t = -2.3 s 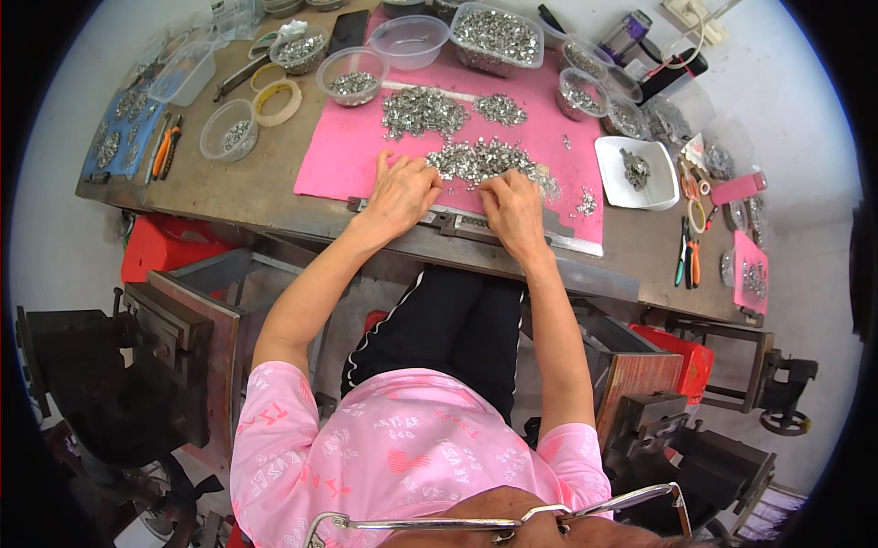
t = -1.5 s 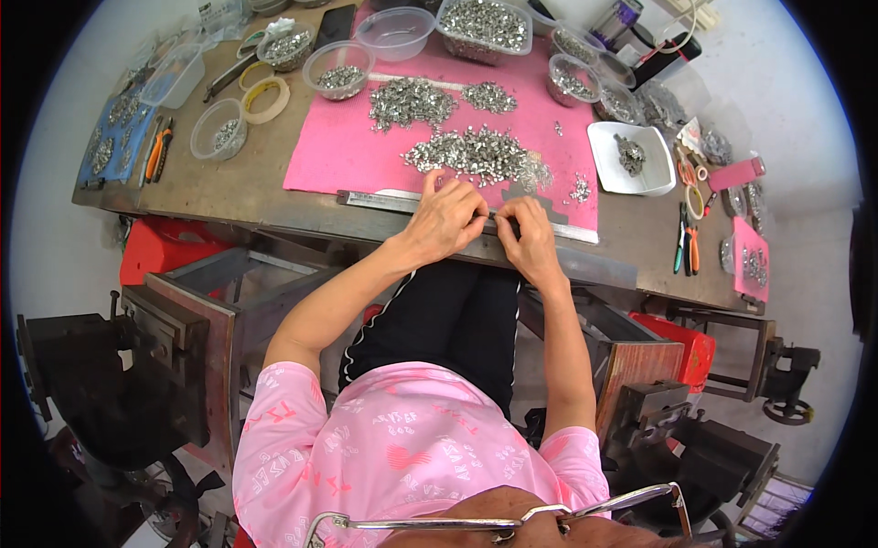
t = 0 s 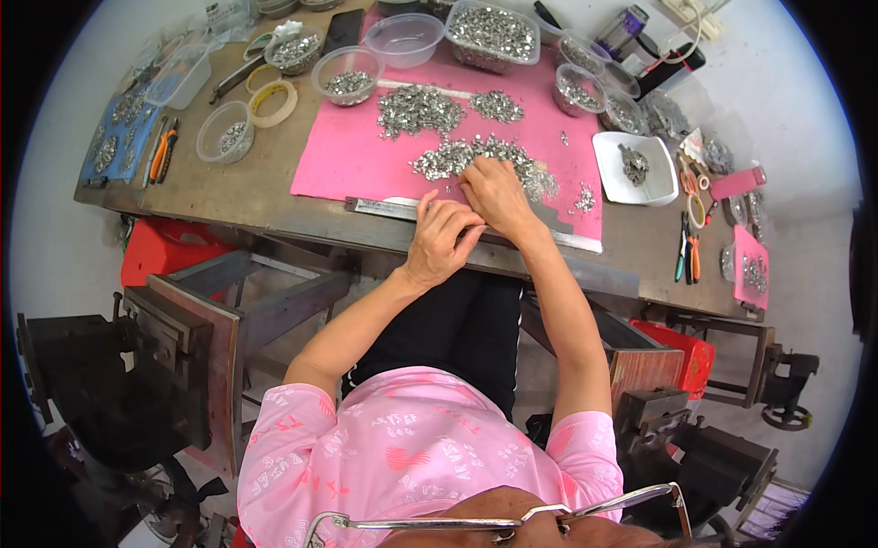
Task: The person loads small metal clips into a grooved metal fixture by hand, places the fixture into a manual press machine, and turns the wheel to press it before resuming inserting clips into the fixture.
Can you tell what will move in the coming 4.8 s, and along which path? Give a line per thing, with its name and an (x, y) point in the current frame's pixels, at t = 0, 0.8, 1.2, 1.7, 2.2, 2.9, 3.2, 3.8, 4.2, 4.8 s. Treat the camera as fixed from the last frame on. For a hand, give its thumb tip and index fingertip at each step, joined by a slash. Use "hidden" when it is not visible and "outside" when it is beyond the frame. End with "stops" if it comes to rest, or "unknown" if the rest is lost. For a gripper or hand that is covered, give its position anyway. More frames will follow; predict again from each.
left hand: (479, 229)/(476, 222) (478, 221)/(471, 212) (476, 221)/(472, 213) (480, 200)/(481, 174) (458, 190)/(459, 183) (466, 190)/(466, 183) (467, 190)/(466, 184) (465, 191)/(461, 186) (457, 219)/(454, 210) (454, 210)/(457, 202)
right hand: (464, 184)/(465, 180) (464, 182)/(466, 180) (502, 227)/(508, 223) (514, 202)/(515, 188) (514, 203)/(511, 198) (507, 204)/(512, 198) (509, 201)/(513, 199) (509, 200)/(513, 198) (481, 217)/(485, 215) (472, 217)/(473, 211)

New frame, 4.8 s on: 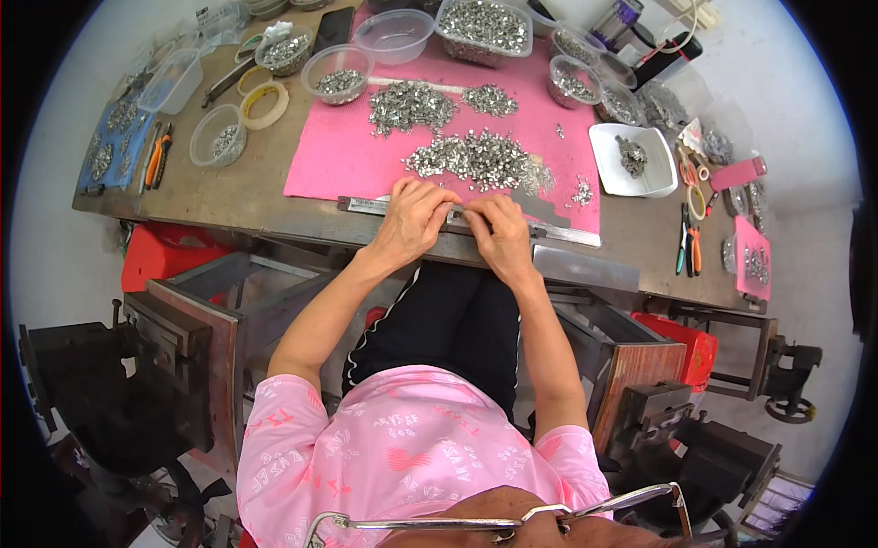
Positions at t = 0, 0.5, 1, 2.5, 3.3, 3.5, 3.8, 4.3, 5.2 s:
left hand: (450, 207)/(453, 199) (456, 206)/(454, 195) (462, 206)/(458, 196) (467, 218)/(463, 210) (471, 198)/(475, 184) (466, 195)/(479, 177) (456, 192)/(462, 183) (465, 184)/(467, 176) (475, 224)/(478, 212)
right hand: (468, 214)/(470, 207) (474, 197)/(475, 193) (481, 197)/(483, 193) (484, 212)/(487, 208) (486, 191)/(491, 190) (486, 202)/(489, 200) (480, 216)/(481, 214) (490, 193)/(495, 191) (485, 188)/(483, 184)

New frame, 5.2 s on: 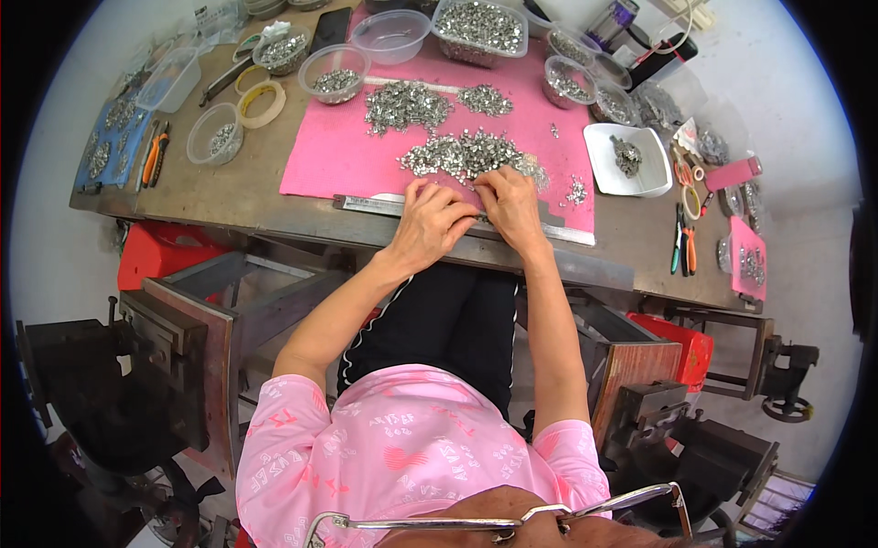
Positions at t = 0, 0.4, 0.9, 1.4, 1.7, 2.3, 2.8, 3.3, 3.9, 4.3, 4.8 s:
left hand: (469, 223)/(472, 211) (469, 222)/(471, 211) (469, 221)/(469, 209) (472, 224)/(468, 210) (472, 222)/(469, 211) (467, 220)/(466, 210) (464, 215)/(468, 207) (486, 203)/(487, 175) (481, 190)/(481, 184) (481, 190)/(482, 186) (481, 223)/(481, 215)
right hand: (479, 187)/(477, 183) (478, 189)/(478, 187) (484, 190)/(485, 189) (480, 189)/(482, 188) (478, 190)/(481, 188) (489, 206)/(493, 202) (487, 228)/(488, 219) (500, 208)/(497, 190) (500, 203)/(502, 198) (498, 206)/(502, 202) (499, 221)/(503, 218)

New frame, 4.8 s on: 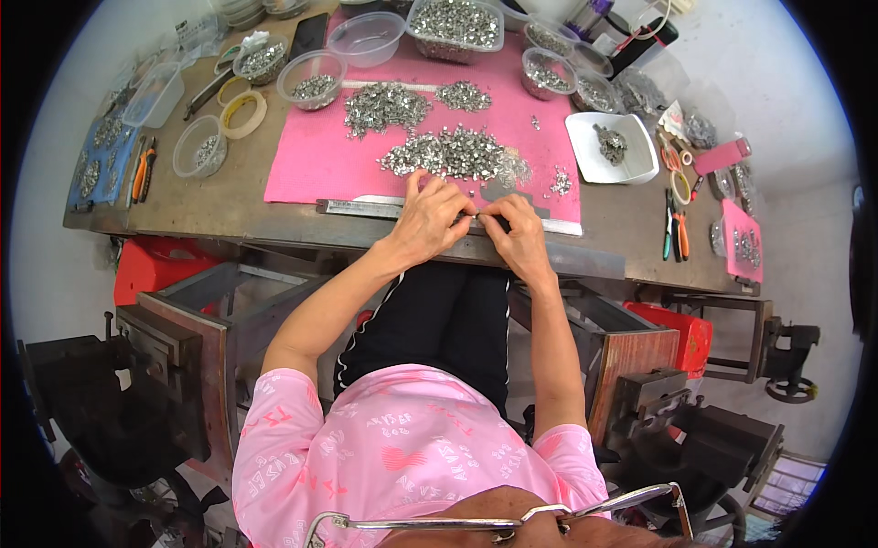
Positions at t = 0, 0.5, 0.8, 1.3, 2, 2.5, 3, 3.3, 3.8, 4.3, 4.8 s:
left hand: (466, 219)/(466, 211) (464, 217)/(464, 208) (471, 219)/(471, 210) (472, 219)/(472, 209) (465, 205)/(467, 196) (468, 185)/(464, 181) (465, 190)/(461, 186) (479, 209)/(476, 204) (480, 220)/(479, 210) stops
right hand: (484, 216)/(487, 212) (476, 195)/(481, 194) (488, 200)/(491, 197) (484, 195)/(489, 192) (486, 189)/(489, 185) (490, 217)/(495, 214) (483, 178)/(489, 175) (493, 185)/(498, 184) (496, 206)/(500, 205) (494, 220)/(497, 215) (497, 221)/(499, 213)

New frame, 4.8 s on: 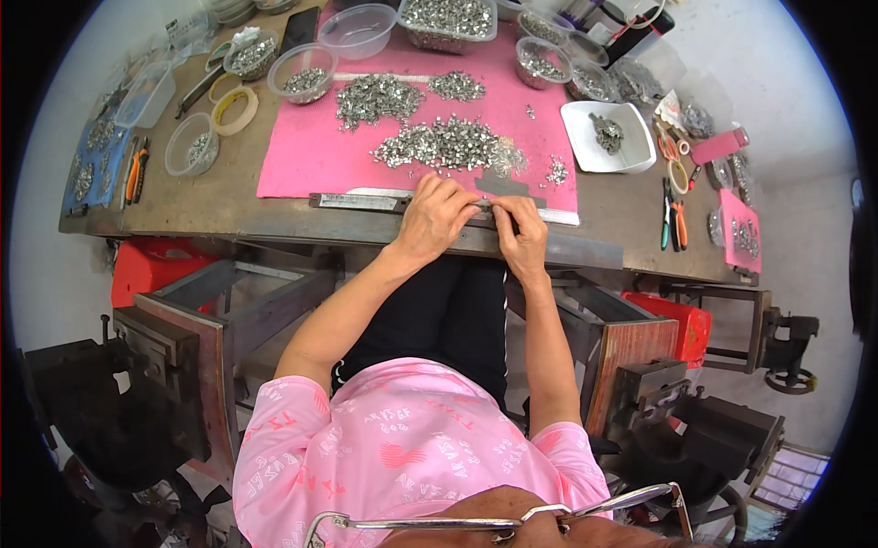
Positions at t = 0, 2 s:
long grooved metal fixture: (401, 205) (464, 222)
left hand: (473, 210)/(473, 198) (456, 233)/(465, 215)
right hand: (493, 212)/(494, 204) (510, 243)/(505, 245)

